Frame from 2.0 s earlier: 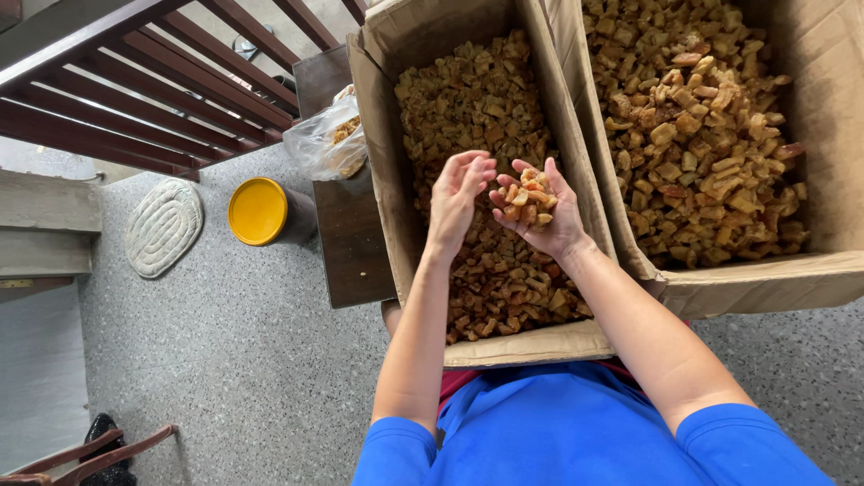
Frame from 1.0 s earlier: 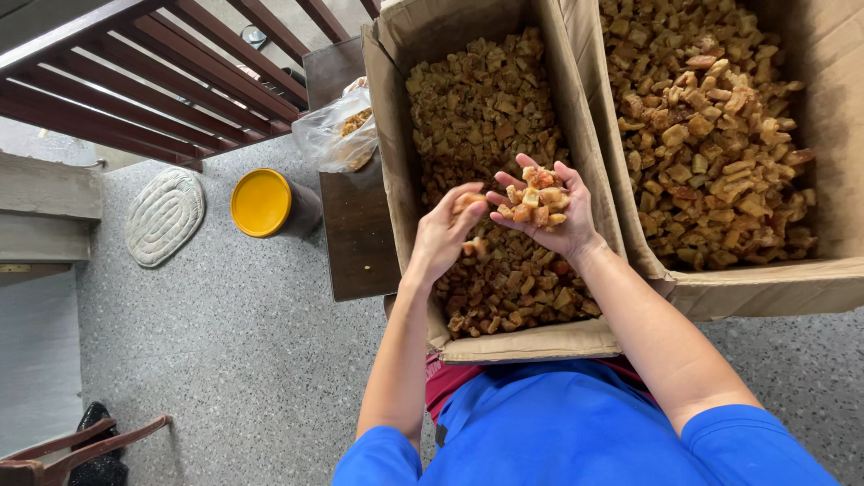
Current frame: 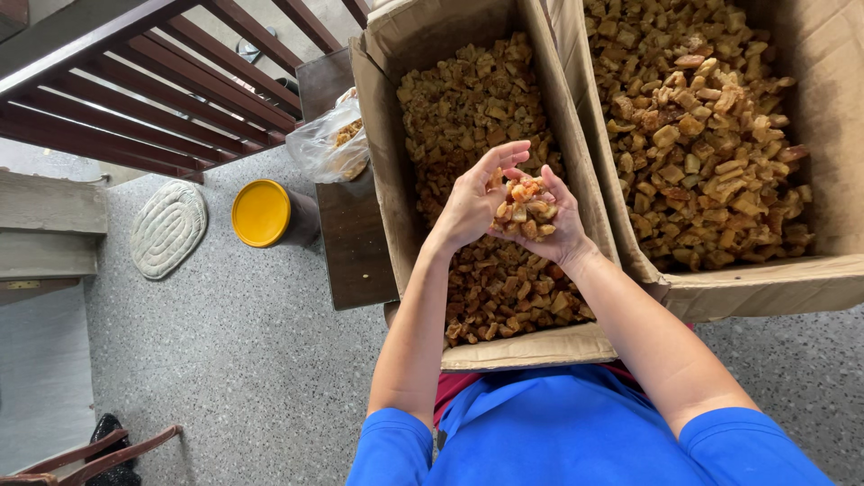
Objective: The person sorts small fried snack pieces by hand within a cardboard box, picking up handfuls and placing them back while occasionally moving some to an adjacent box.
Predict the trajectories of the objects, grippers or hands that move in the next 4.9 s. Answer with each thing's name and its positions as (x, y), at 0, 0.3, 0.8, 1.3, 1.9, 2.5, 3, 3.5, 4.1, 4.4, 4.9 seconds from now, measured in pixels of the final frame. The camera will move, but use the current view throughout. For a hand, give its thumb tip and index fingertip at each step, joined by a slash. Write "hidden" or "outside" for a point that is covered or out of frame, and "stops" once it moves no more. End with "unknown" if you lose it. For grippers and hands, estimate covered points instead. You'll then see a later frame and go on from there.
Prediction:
handful of fried snack pieces: (524, 208) (524, 205) (536, 194) (533, 196) (528, 206) (520, 209) (536, 208) (526, 206) (655, 102) (684, 5) hidden
left hand: (504, 190)/(525, 143) (468, 165)/(464, 133) (508, 283)/(493, 243) (458, 250)/(463, 225) (509, 193)/(526, 157) (493, 211)/(492, 194) (533, 199)/(522, 196) (439, 223)/(434, 209) (464, 227)/(463, 213) (466, 229)/(465, 213) (454, 224)/(451, 212)
right hand: (547, 166)/(503, 170) (550, 163)/(508, 166) (568, 153)/(529, 151) (569, 155)/(527, 154) (556, 164)/(505, 170) (542, 168)/(501, 172) (543, 168)/(500, 180) (544, 167)/(513, 164) (699, 69)/(649, 67) outside (524, 177)/(521, 166)

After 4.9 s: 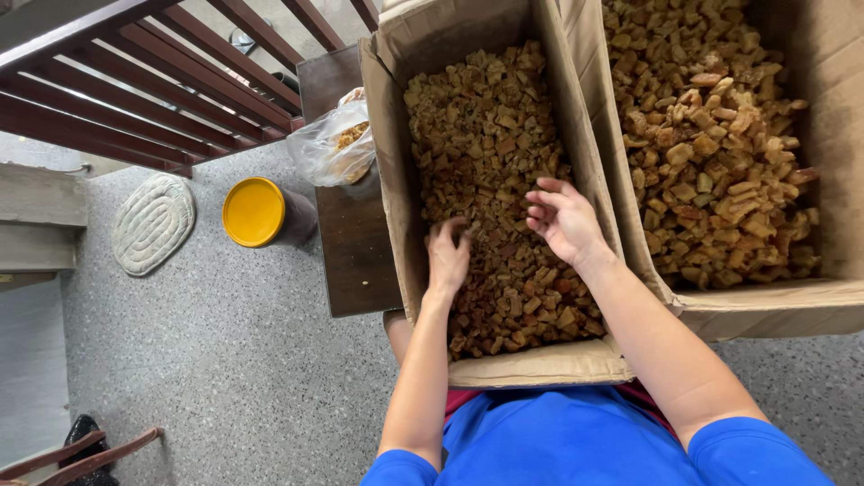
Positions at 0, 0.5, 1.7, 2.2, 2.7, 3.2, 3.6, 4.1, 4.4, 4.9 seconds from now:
handful of fried snack pieces: hidden hidden (504, 255) (520, 234) (526, 227) (517, 233) (508, 234) (522, 225) (529, 225) (538, 222)
left hand: (465, 231)/(463, 219) (470, 144)/(435, 102) (503, 226)/(512, 210) (508, 223)/(503, 181) (443, 205)/(457, 195) (496, 218)/(492, 209) (485, 207)/(490, 207) (502, 201)/(503, 172) (515, 206)/(507, 181) (509, 218)/(515, 189)
right hand: (542, 187)/(539, 176) (559, 181)/(558, 179) (548, 193)/(527, 203) (545, 185)/(502, 201) (535, 198)/(506, 188) (519, 202)/(499, 217) (506, 225)/(496, 219) (560, 179)/(509, 191) stops

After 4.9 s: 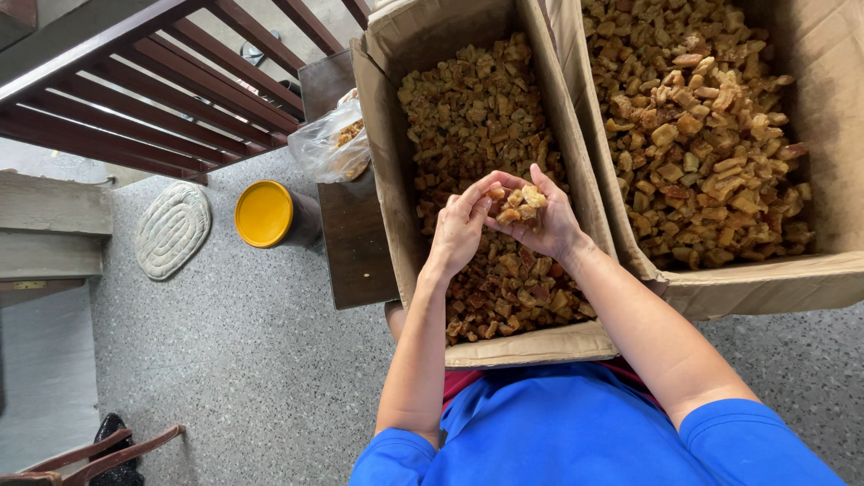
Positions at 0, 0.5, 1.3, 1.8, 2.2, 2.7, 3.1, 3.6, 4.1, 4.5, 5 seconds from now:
handful of fried snack pieces: (520, 204) (548, 185) (525, 199) (520, 200) (521, 203) (519, 203) (515, 201) (519, 198) (523, 195) (535, 187) (714, 75)
left hand: (489, 199)/(494, 172) (508, 212)/(501, 196) (446, 184)/(479, 191) (467, 185)/(467, 159) (510, 195)/(504, 179) (488, 182)/(482, 174) (491, 174)/(499, 167) (491, 188)/(500, 178) (494, 190)/(505, 164) (458, 218)/(453, 202) (504, 284)/(465, 235)
right hand: (537, 164)/(493, 174) (562, 152)/(533, 152) (551, 155)/(507, 161) (536, 166)/(505, 169) (524, 170)/(498, 179) (521, 176)/(508, 183) (535, 167)/(500, 169) (540, 161)/(504, 170) (551, 158)/(505, 163) (558, 145)/(523, 153) (776, 15)/(782, 10)

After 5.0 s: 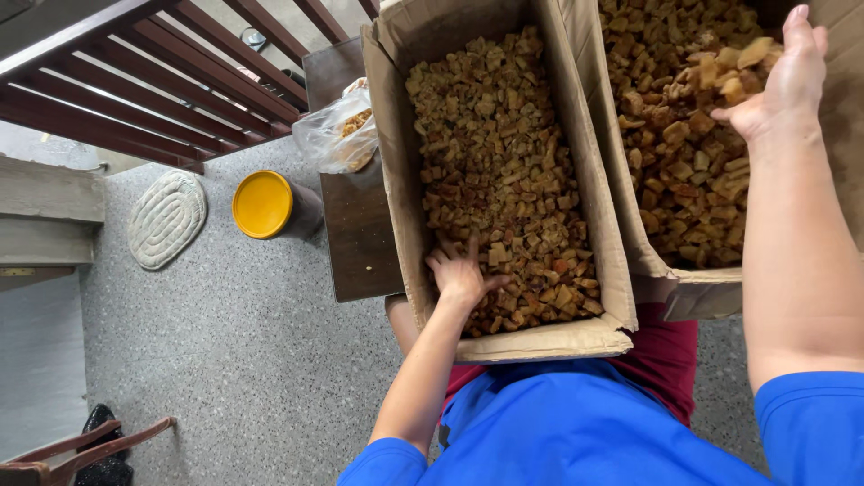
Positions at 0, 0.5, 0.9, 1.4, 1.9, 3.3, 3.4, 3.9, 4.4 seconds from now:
handful of fried snack pieces: hidden hidden (518, 215) (522, 211) (551, 186) (538, 204) (534, 205) (533, 200) (541, 196)
left hand: (510, 280)/(472, 231) (511, 283)/(501, 248) (502, 196)/(505, 181) (491, 200)/(521, 180) (555, 260)/(539, 220) (533, 179)/(534, 157) (518, 178)/(522, 152) (504, 160)/(513, 151) (522, 208)/(525, 196)
right hand: (802, 13)/(806, 10) (531, 177)/(520, 171) (546, 168)/(510, 175) (551, 165)/(510, 176) (582, 154)/(550, 146) (556, 165)/(520, 166) (557, 166)/(522, 166) (559, 168)/(522, 159) (562, 166)/(524, 156)

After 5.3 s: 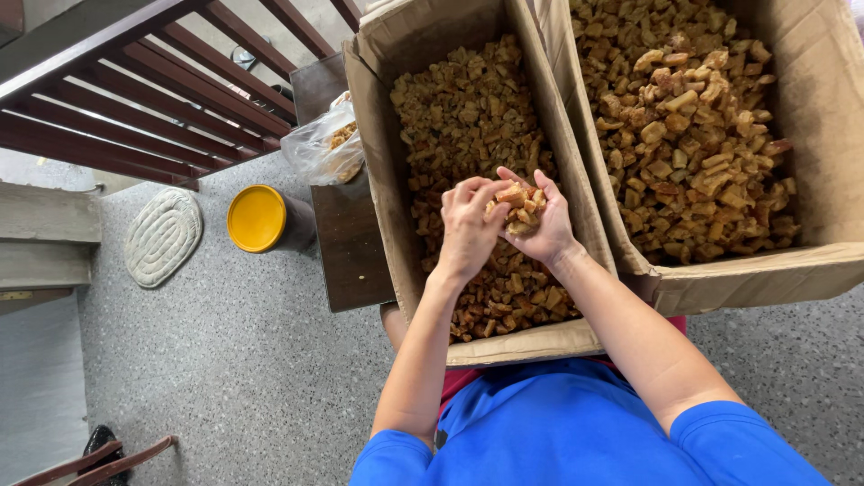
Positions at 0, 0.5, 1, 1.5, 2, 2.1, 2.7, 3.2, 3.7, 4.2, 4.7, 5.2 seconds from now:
handful of fried snack pieces: (521, 208) (517, 208) (650, 101) hidden hidden hidden hidden hidden hidden hidden hidden hidden
handful of fried snack pieces: hidden hidden hidden hidden hidden hidden (479, 203) (494, 213) (498, 229) (496, 227) stops
left hand: (507, 209)/(511, 188) (450, 201)/(452, 201) (456, 224)/(455, 222) (500, 196)/(475, 168) (548, 207)/(542, 165) (539, 218)/(540, 180) (468, 180)/(486, 184) (472, 179)/(483, 176) (455, 176)/(470, 175) (471, 193)/(475, 171) (477, 200)/(474, 180) (473, 216)/(475, 196)
right hand: (539, 173)/(499, 172) (537, 172)/(503, 173) (694, 68)/(659, 74) (648, 62)/(631, 64) (547, 154)/(549, 135) (545, 156)/(549, 137) (524, 147)/(506, 147) (523, 171)/(483, 177) (520, 185)/(486, 192) (512, 188)/(482, 192) stops

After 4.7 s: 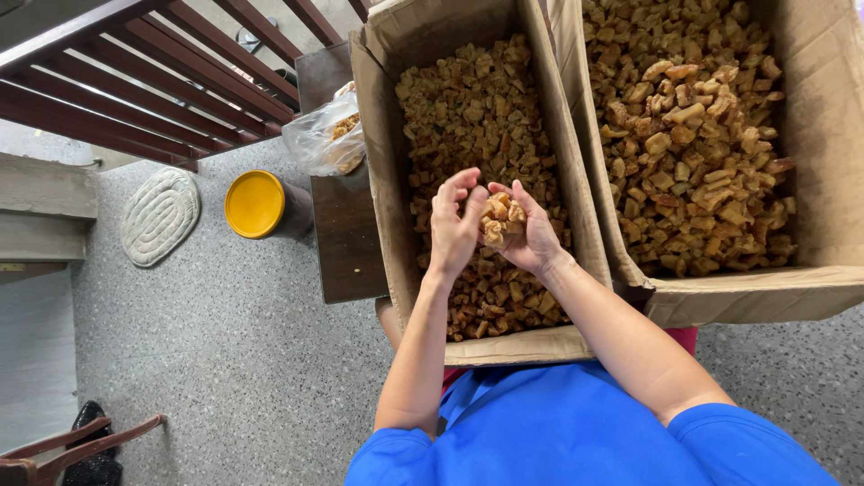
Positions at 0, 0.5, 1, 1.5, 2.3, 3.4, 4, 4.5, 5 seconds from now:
handful of fried snack pieces: (501, 220) (501, 219) (502, 235) (500, 222) (535, 189) (528, 203) (538, 198) (523, 212) (518, 213)
left hand: (486, 196)/(484, 176) (482, 212)/(484, 192) (488, 216)/(483, 199) (473, 209)/(481, 194) (510, 269)/(485, 233) (450, 211)/(460, 192) (482, 279)/(482, 258) (501, 222)/(517, 197) (491, 205)/(497, 170)
right hand: (522, 181)/(491, 187) (519, 183)/(493, 192) (497, 203)/(486, 207) (514, 192)/(491, 192) (564, 159)/(542, 160) (552, 166)/(524, 165) (564, 164)/(543, 162) (541, 175)/(509, 170) (541, 177)/(513, 173)

